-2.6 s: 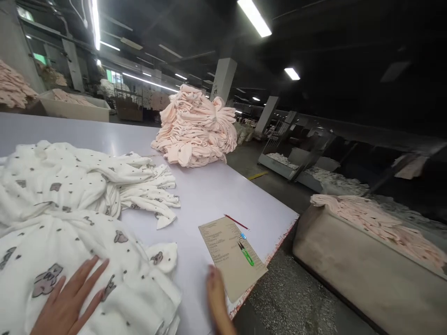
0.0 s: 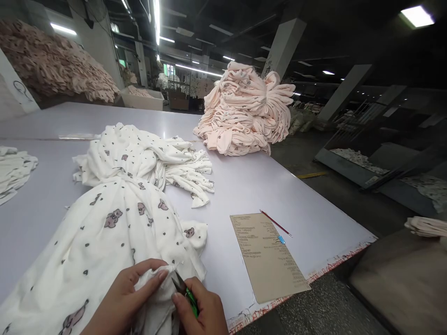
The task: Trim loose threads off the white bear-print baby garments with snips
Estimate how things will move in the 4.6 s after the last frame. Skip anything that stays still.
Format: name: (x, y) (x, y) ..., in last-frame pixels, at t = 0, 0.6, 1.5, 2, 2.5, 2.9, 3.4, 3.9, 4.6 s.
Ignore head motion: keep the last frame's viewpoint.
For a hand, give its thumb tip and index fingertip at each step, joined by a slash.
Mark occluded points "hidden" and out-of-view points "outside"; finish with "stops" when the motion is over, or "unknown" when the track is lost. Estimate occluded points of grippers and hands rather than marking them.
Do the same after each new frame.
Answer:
green thread snips: (186, 293) (191, 295) (196, 310) (196, 310) (213, 290) (222, 290) (226, 303) (218, 291) (203, 315)
left hand: (168, 266)/(168, 269) (171, 278)/(171, 286) (159, 307)/(172, 298) (152, 309)/(164, 302) outside/(144, 305) (179, 285)/(191, 275) unknown
right hand: (174, 294)/(179, 307) (179, 290)/(183, 310) (182, 306)/(186, 327) (184, 307)/(187, 326) (203, 287)/(207, 305) (211, 287)/(214, 302) (216, 295)/(220, 313) (209, 286)/(209, 299) (189, 303)/(189, 316)

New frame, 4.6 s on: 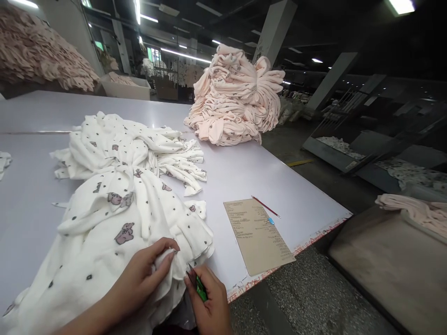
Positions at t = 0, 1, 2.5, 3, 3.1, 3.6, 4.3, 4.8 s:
green thread snips: (200, 286) (190, 285) (218, 265) (208, 269) (202, 271) (179, 270) (188, 265) (180, 282)
bundle of white bear-print garments: (126, 207) (124, 206) hidden (122, 205) (122, 206) (116, 207) stops
left hand: (174, 253)/(176, 258) (172, 276)/(178, 276) unknown
right hand: (187, 277)/(187, 288) (178, 282)/(180, 286) (216, 264)/(214, 279) (207, 269)/(201, 282) (195, 278)/(192, 283) (163, 268)/(165, 278) (173, 259)/(174, 271) (166, 282)/(164, 288)

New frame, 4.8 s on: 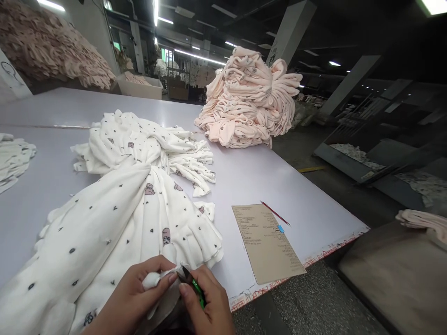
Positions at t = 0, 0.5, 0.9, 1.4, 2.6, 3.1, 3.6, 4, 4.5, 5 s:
green thread snips: (194, 286) (194, 289) (194, 292) (196, 297) (201, 305) (203, 310) (205, 307) (233, 273) (238, 271) (205, 268)
left hand: (180, 272)/(177, 284) (178, 279)/(176, 289) (179, 281)/(175, 295) (182, 279)/(179, 289) (162, 296)/(175, 293) (169, 295)/(173, 300) (159, 287)/(163, 292) unknown
right hand: (181, 284)/(178, 290) (183, 284)/(179, 297) (183, 288)/(180, 303) (187, 295)/(183, 307) (189, 304)/(188, 321) (189, 310)/(189, 327) (194, 301)/(195, 320) (230, 271)/(231, 291) (236, 271)/(231, 281) (191, 264)/(189, 269)

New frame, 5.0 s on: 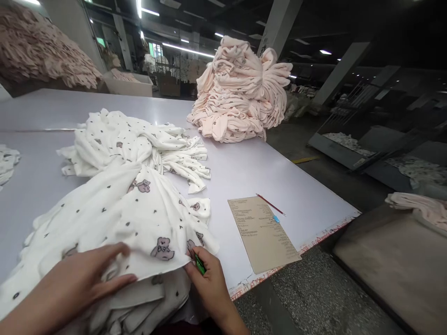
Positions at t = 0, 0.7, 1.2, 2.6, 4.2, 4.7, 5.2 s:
green thread snips: (199, 263) (186, 268) (197, 256) (192, 287) (233, 263) (186, 274) (197, 259)
bundle of white bear-print garments: (126, 205) (120, 206) (120, 205) (121, 205) hidden (165, 190) (117, 201)
right hand: (185, 260)/(183, 265) (170, 264)/(172, 259) (186, 251)/(186, 256) (180, 285)/(177, 302) (232, 262)/(226, 274) (168, 260)/(176, 244) (186, 259)/(185, 263)

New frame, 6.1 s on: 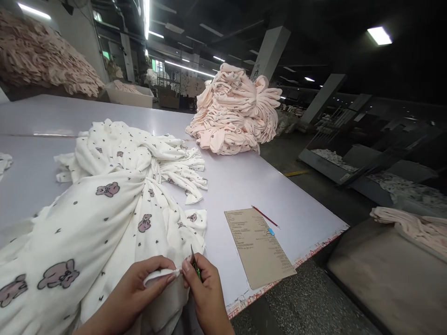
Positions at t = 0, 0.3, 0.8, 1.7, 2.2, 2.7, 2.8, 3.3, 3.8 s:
green thread snips: (196, 265) (197, 282) (187, 286) hidden hidden (202, 316) (196, 320) (218, 296) (220, 285)
left hand: (176, 272)/(178, 279) (171, 258)/(171, 264) (172, 267)/(172, 269) unknown
right hand: (183, 260)/(185, 279) (184, 280)/(180, 285) (174, 281)/(174, 288) unknown

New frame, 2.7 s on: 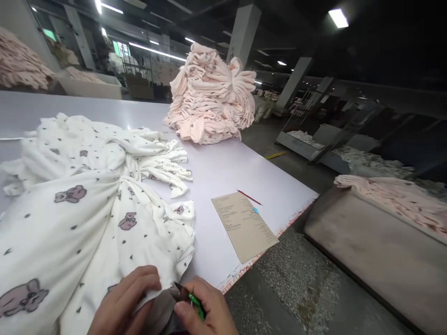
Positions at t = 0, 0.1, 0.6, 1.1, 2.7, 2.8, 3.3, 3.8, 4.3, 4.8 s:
green thread snips: (191, 300) (187, 304) (207, 277) (208, 267) (160, 276) (162, 269) (171, 253) (166, 261) (167, 272) (169, 269)
right hand: (175, 305)/(180, 310) (168, 309)/(175, 310) (197, 276)/(199, 288) (198, 264)/(201, 275) (140, 286)/(149, 263) (147, 269)/(146, 268) (158, 253)/(159, 267) (156, 258)/(156, 265) (156, 271)/(157, 282) (160, 266)/(157, 283)

